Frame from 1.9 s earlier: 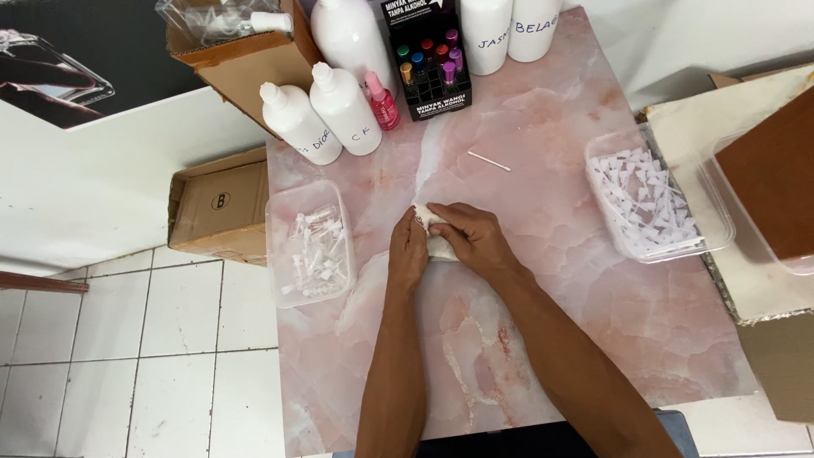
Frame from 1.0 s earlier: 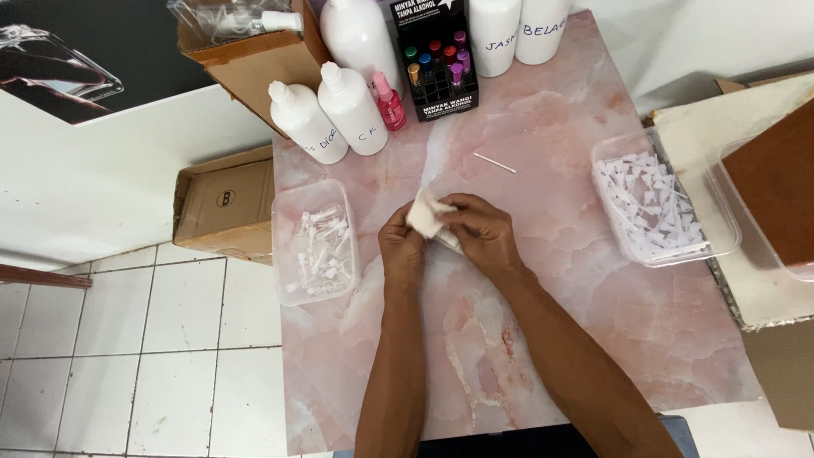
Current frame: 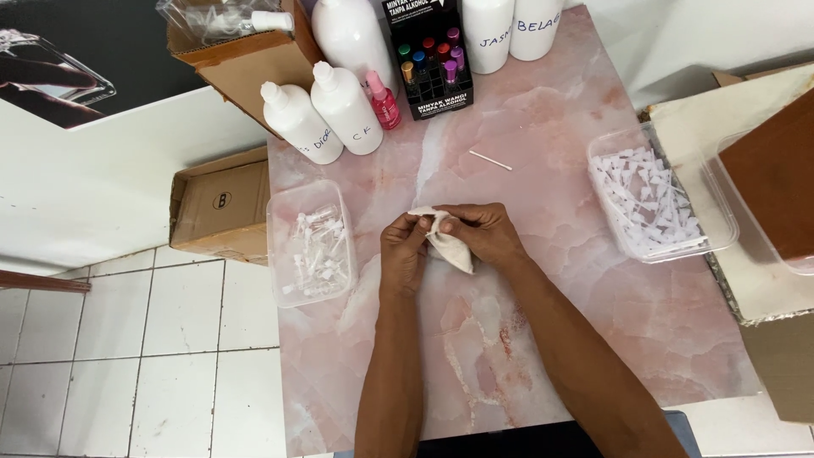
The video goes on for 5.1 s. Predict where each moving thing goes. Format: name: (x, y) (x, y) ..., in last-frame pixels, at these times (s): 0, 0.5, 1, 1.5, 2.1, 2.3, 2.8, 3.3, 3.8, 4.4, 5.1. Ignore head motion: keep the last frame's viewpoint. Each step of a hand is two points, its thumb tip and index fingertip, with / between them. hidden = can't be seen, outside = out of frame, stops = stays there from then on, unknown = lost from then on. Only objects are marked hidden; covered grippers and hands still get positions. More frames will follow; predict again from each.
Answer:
white cloth: (448, 242) (441, 242) (451, 245) (454, 244) (447, 233) (448, 238) (445, 231) (436, 231) (438, 223) (460, 240) (440, 245)
small clear glass vial: hidden (418, 218) (433, 215) (432, 218) (431, 209) (432, 207) hidden hidden hidden (441, 218) hidden
left hand: (430, 217)/(429, 217) (421, 211)/(421, 204) (440, 214)/(432, 193) (445, 225)/(437, 207) (433, 212)/(427, 202) (434, 213)/(431, 203) (453, 223)/(437, 199) (426, 215)/(425, 207) (420, 211)/(439, 236) (442, 219)/(445, 207) (418, 219)/(425, 215)
right hand: (439, 225)/(435, 208) (439, 222)/(436, 208) (443, 214)/(439, 208) (453, 207)/(448, 200) (440, 206)/(444, 204) (443, 205)/(441, 199) (446, 205)/(443, 204) (439, 218)/(429, 201) (434, 223)/(436, 218) (453, 195)/(450, 213) (432, 227)/(433, 207)

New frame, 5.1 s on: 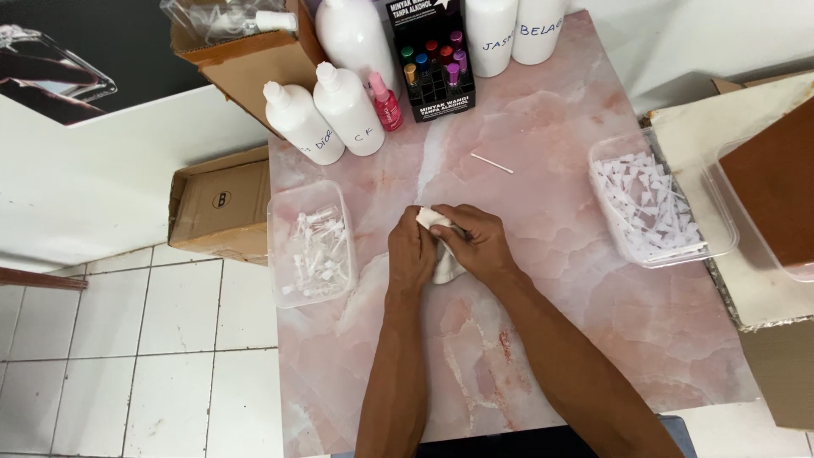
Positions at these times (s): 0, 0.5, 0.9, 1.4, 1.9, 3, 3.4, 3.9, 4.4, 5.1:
white cloth: (441, 247) (442, 247) (450, 247) (459, 229) (443, 228) (451, 229) (424, 229) (444, 232) (452, 236) (449, 216)
small clear glass vial: hidden hidden hidden (418, 205) hidden hidden hidden hidden (434, 212) hidden
left hand: (420, 221)/(427, 217) (419, 212)/(427, 211) (440, 217)/(436, 198) (417, 210)/(414, 198) (434, 218)/(424, 201) (453, 233)/(445, 220) (428, 218)/(417, 200) (435, 222)/(418, 203) (440, 221)/(433, 206) (448, 222)/(435, 202)
right hand: (434, 229)/(435, 209) (434, 224)/(435, 203) (443, 218)/(442, 211) (475, 189)/(474, 188) (449, 215)/(451, 184) (456, 209)/(462, 201) (436, 233)/(424, 210) (441, 225)/(443, 216) (443, 220)/(441, 219) (452, 211)/(448, 212)

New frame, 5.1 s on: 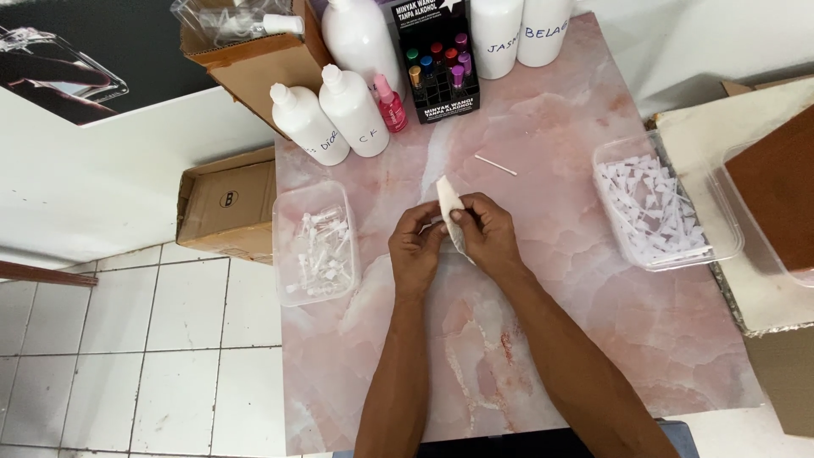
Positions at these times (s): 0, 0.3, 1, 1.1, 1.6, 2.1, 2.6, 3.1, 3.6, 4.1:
white cloth: (452, 216) (444, 224) (438, 209) (430, 216) (452, 224) (434, 220) (445, 236) (461, 274) stops
small clear glass vial: hidden hidden hidden hidden hidden hidden (422, 209) (421, 211) (439, 211) (436, 212)
white cotton swab: (496, 165) (496, 165) (496, 165) (496, 165) (496, 165) (496, 165) (496, 165) (496, 165) (489, 165) (476, 210)
left hand: (450, 222)/(438, 201) (429, 214)/(432, 207) (444, 219)/(434, 208) (425, 214)/(419, 211) (444, 222)/(439, 212) (436, 221)/(436, 214) (421, 214)/(417, 202) (432, 215)/(427, 200) (443, 219)/(437, 198) (438, 219)/(441, 202)
right hand: (455, 210)/(451, 212) (448, 220)/(443, 218) (451, 214)/(443, 210) (438, 227)/(434, 211) (461, 209)/(447, 203) (446, 222)/(440, 204) (449, 224)/(439, 218) (431, 261)/(434, 263) (492, 182)/(501, 162) (492, 207)/(492, 211)

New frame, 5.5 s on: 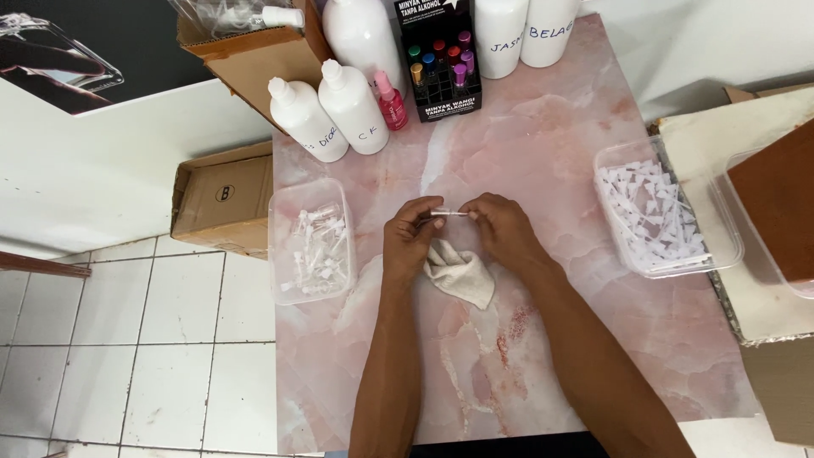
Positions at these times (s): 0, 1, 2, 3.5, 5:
small clear glass vial: (431, 214) (437, 208) (437, 203) (436, 200) (426, 189)
white cotton swab: (455, 212) (450, 207) (452, 205) (461, 194) (451, 190)
left hand: (443, 220)/(440, 200) (428, 190)/(440, 219) (429, 189)/(443, 193) (446, 207)/(438, 192) (427, 192)/(420, 187)
right hand: (472, 213)/(461, 215) (463, 203)/(457, 209) (464, 205)/(458, 202) (480, 188)/(476, 184) (473, 195)/(462, 194)

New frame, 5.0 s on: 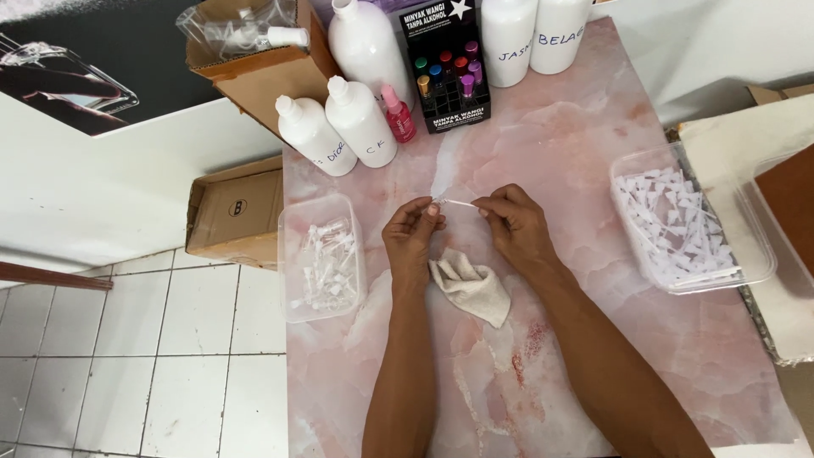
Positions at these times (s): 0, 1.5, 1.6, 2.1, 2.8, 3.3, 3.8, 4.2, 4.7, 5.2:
white cotton swab: (460, 204) (462, 211) (466, 210) (472, 206) (474, 211) (465, 241) (471, 235) (473, 238) (475, 240) (480, 245)
left hand: (435, 206)/(429, 201) (423, 199)/(440, 206) (418, 197)/(437, 205) (411, 199)/(427, 200) (425, 211)/(417, 190) (452, 217)/(445, 199) (447, 220)/(439, 205) (453, 224)/(444, 207) (442, 225)/(425, 205) (558, 254)/(557, 243)
right hand: (483, 208)/(472, 207) (484, 208)/(476, 210) (485, 206)/(478, 209) (492, 204)/(482, 207) (494, 206)/(486, 205) (482, 237)/(478, 236) (484, 237)/(488, 234) (485, 239)/(491, 237) (490, 224)/(490, 223) (582, 274)/(578, 270)

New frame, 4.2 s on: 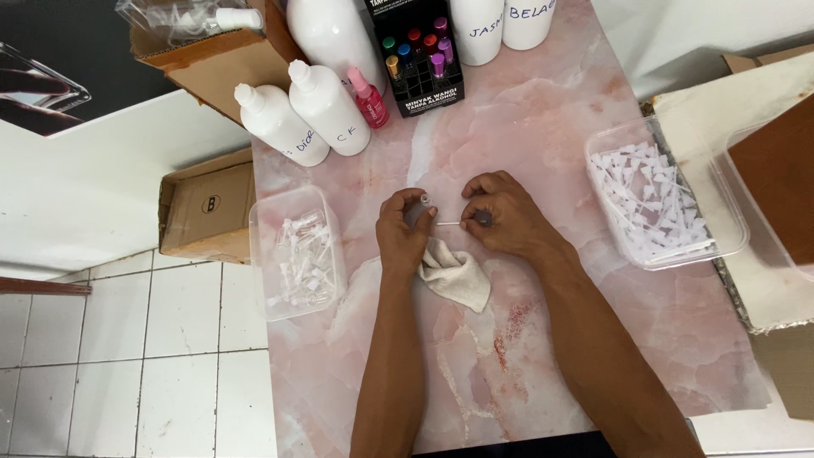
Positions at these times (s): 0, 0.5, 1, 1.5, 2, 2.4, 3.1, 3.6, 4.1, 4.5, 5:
small white plastic vial stopper: hidden hidden hidden hidden hidden hidden (544, 199) (436, 195) (471, 174) (448, 176) (443, 175)
left hand: (432, 211)/(422, 194) (420, 213)/(402, 193) (536, 238)/(534, 227) (638, 248)/(634, 228) (652, 243)/(646, 230) (656, 224)/(663, 204) (524, 197)/(541, 192) (428, 198)/(428, 195) (413, 200)/(407, 188) (451, 209)/(426, 179) (445, 200)/(441, 184)
right hand: (465, 225)/(471, 222) (470, 209)/(470, 208) (561, 258)/(557, 253) (648, 239)/(633, 236) (675, 248)/(654, 238) (683, 209)/(664, 188) (523, 198)/(534, 187) (426, 196)/(422, 189) (462, 179)/(474, 159) (442, 180)/(446, 171) (443, 173)/(448, 165)

